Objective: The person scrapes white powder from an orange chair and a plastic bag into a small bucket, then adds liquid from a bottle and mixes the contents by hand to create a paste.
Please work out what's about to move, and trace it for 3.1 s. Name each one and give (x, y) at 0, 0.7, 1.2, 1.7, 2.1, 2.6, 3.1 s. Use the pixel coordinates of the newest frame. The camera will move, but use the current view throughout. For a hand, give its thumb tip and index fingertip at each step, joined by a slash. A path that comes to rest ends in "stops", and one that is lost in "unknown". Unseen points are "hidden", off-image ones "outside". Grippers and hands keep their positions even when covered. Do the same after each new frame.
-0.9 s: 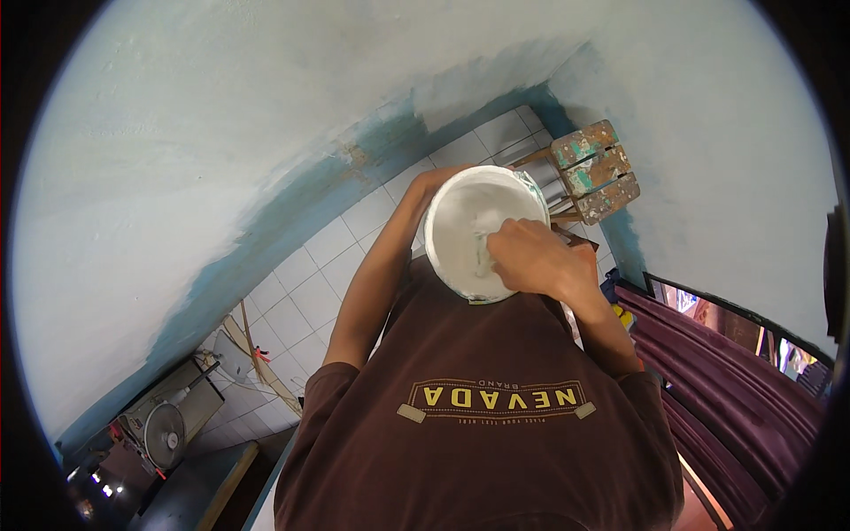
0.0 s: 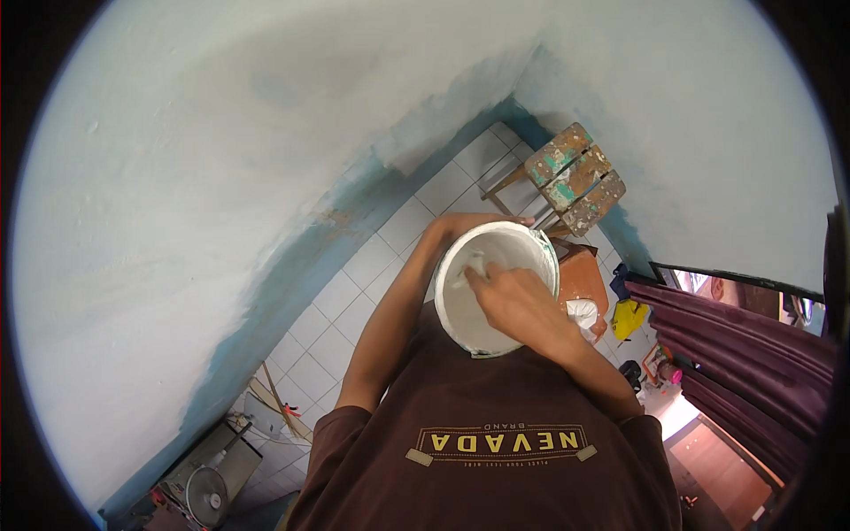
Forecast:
small white bucket: (497, 288) (541, 221) (579, 214) (585, 198) (576, 198) (566, 201) (562, 202)
paste-covered scraper: (475, 269) (554, 185) (574, 202) (593, 166) (601, 185) (596, 161) (574, 163)
left hand: (520, 224)/(531, 229) (567, 174)/(575, 173) (586, 164)/(586, 161) (601, 151)/(602, 151) (584, 156)/(583, 156) (566, 149)/(561, 147) (560, 148)/(554, 146)
right hand: (493, 290)/(477, 266) (566, 212)/(547, 190) (590, 219)/(581, 208) (604, 180)/(594, 171) (616, 193)/(617, 196) (612, 176)/(605, 174) (592, 180)/(575, 168)

